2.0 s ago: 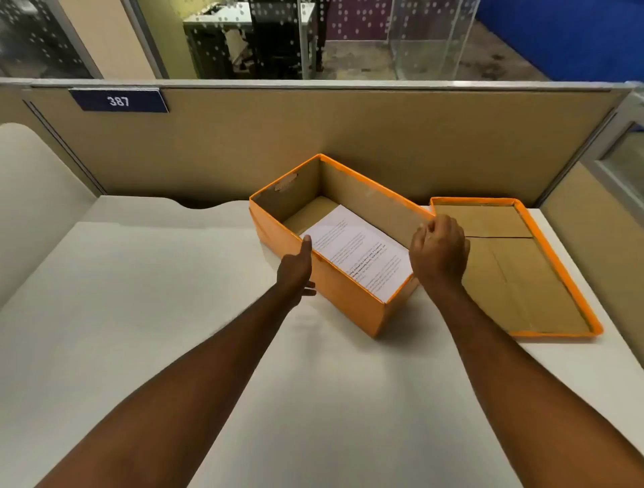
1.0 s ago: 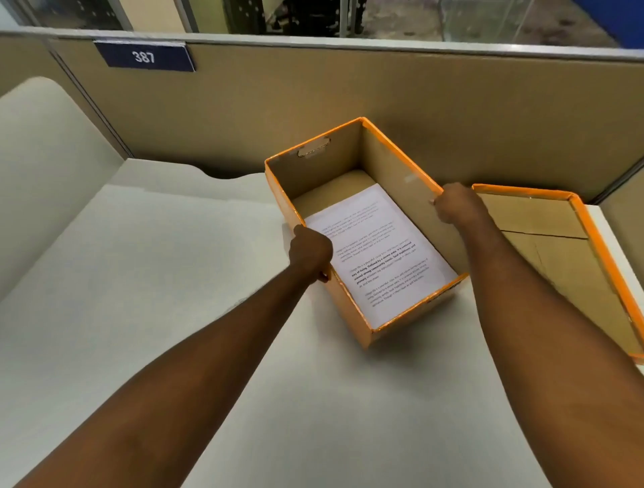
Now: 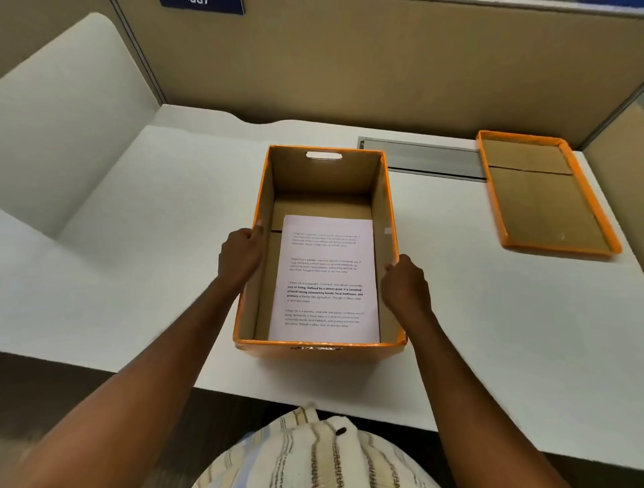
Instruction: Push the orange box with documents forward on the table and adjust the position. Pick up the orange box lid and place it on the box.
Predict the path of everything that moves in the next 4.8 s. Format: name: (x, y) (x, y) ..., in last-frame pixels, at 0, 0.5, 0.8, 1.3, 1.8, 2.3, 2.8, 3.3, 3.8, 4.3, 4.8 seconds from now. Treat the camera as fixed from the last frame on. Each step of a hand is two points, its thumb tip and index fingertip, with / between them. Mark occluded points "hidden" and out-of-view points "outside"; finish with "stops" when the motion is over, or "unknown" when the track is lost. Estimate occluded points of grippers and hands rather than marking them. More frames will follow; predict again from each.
orange cardboard box with documents: (322, 252) (322, 264) (323, 267) (300, 235) stops
orange box lid: (543, 191) (543, 191) (543, 191) (543, 191) (543, 191) (543, 191) (535, 196) (522, 223) (527, 232) (461, 164) (409, 171)
left hand: (259, 220)/(257, 251) (249, 223)/(247, 246) (261, 225)/(239, 228) (408, 207)/(395, 216) (485, 229)/(479, 244) (497, 204)/(489, 218) (500, 201)/(502, 216) (478, 217)/(467, 232) (558, 177)/(548, 206) (502, 157)/(481, 165) (383, 139)/(378, 126)
right hand: (390, 271)/(396, 268) (371, 273)/(379, 275) (364, 264)/(383, 269) (432, 244)/(445, 248) (512, 240)/(519, 247) (583, 203)/(598, 206) (590, 209)/(597, 215) (597, 249)/(593, 251) (590, 229)/(590, 226) (462, 191)/(487, 177) (474, 172)/(489, 189)

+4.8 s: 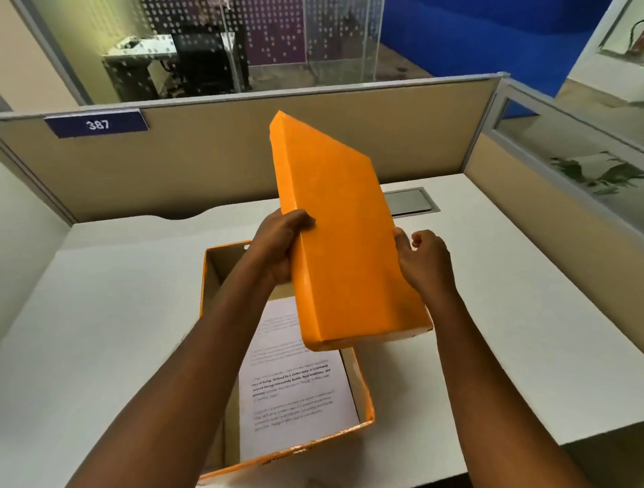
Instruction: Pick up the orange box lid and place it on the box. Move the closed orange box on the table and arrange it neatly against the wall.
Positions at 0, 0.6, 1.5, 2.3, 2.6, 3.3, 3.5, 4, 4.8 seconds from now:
orange cardboard box with documents: (282, 362) (282, 362) (282, 362) (282, 362) (282, 362) (282, 362) (282, 362) (282, 362) (272, 321)
orange box lid: (344, 236) (316, 249) (280, 336) (272, 307) (273, 306) (275, 309) (275, 310) (275, 307) (280, 311)
left hand: (315, 221)/(307, 209) (272, 218)/(246, 219) (216, 339)/(190, 318) (217, 303)/(203, 287) (222, 302)/(207, 291) (227, 304)/(218, 299) (226, 306)/(217, 298) (238, 283)/(209, 271) (188, 325)/(187, 313)
right hand: (397, 227)/(412, 234) (372, 236)/(382, 250) (333, 343)/(356, 334) (320, 304)/(347, 298) (319, 302)/(346, 293) (315, 300)/(331, 275) (315, 301)/(330, 275) (307, 268)/(319, 247) (327, 292)/(336, 274)

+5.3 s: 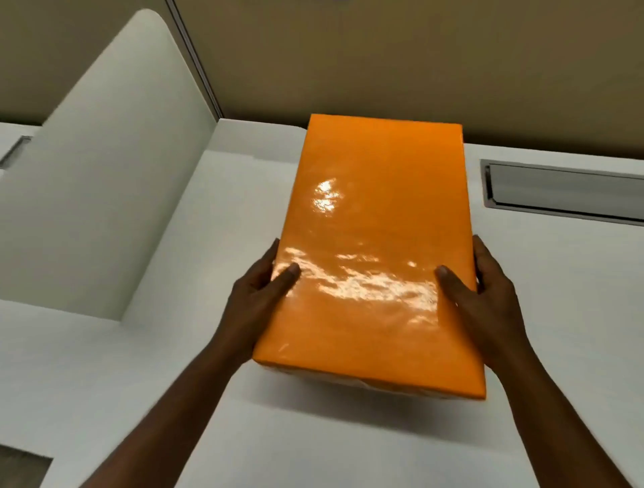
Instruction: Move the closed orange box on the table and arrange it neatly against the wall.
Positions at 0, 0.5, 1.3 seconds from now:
orange cardboard box with documents: (374, 267) (262, 171) (228, 167)
orange box lid: (377, 247) (250, 141) (217, 137)
left hand: (288, 258)/(278, 228) (176, 159)/(172, 142) (154, 146)/(143, 135)
right hand: (436, 256)/(462, 226) (299, 145)/(326, 126) (258, 141)/(289, 128)

